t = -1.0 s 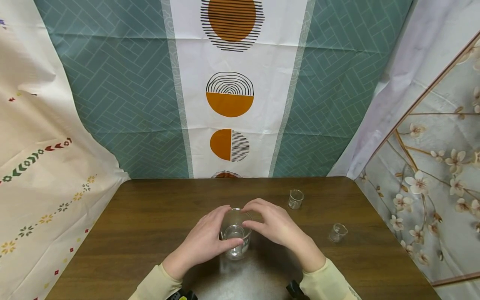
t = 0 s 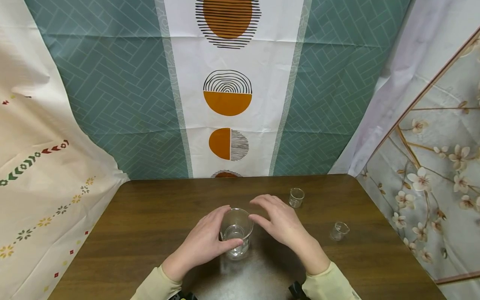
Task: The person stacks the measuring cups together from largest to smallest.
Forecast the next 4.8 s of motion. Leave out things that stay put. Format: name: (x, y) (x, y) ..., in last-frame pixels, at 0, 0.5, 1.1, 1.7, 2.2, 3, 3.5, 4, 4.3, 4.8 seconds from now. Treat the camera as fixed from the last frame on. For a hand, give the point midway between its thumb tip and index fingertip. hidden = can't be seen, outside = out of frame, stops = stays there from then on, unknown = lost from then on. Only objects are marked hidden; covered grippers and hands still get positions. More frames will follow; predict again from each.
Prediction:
right hand: (248, 211) (250, 207) (256, 202) unknown

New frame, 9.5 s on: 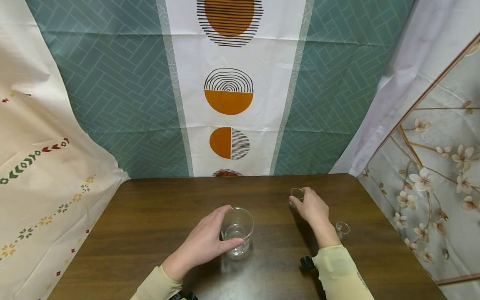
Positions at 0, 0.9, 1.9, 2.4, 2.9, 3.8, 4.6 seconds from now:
small clear glass beaker: (296, 197) (296, 196) (293, 194) (292, 195) (291, 195) (289, 195) (283, 196)
right hand: (295, 195) (295, 193) (292, 193) (290, 194) (289, 194) (287, 193) (281, 195)

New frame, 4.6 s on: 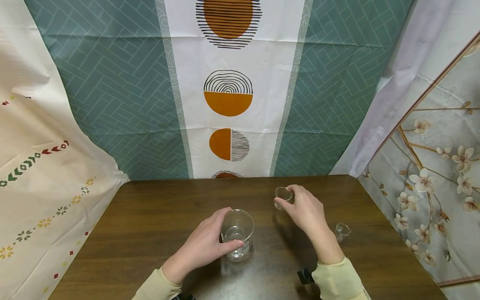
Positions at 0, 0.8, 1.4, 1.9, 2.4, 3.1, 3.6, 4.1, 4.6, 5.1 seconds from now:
small clear glass beaker: (283, 197) (276, 200) (273, 203) (270, 204) (267, 206) (263, 207) (261, 208) (260, 209) (266, 204) (264, 202)
right hand: (281, 196) (274, 199) (271, 201) (267, 203) (264, 204) (260, 206) (258, 207) (256, 208) (262, 203) (260, 201)

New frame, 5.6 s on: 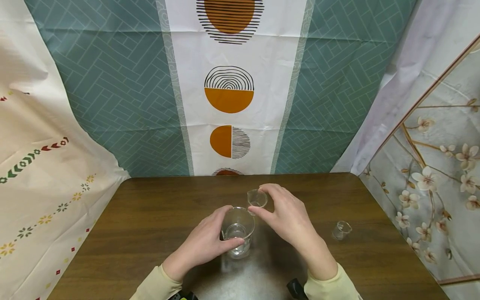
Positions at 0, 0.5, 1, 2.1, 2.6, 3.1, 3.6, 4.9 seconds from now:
small clear glass beaker: (257, 202) (250, 207) (244, 216) (240, 221) stops
right hand: (252, 201) (245, 208) (239, 215) (236, 221) (236, 224) unknown

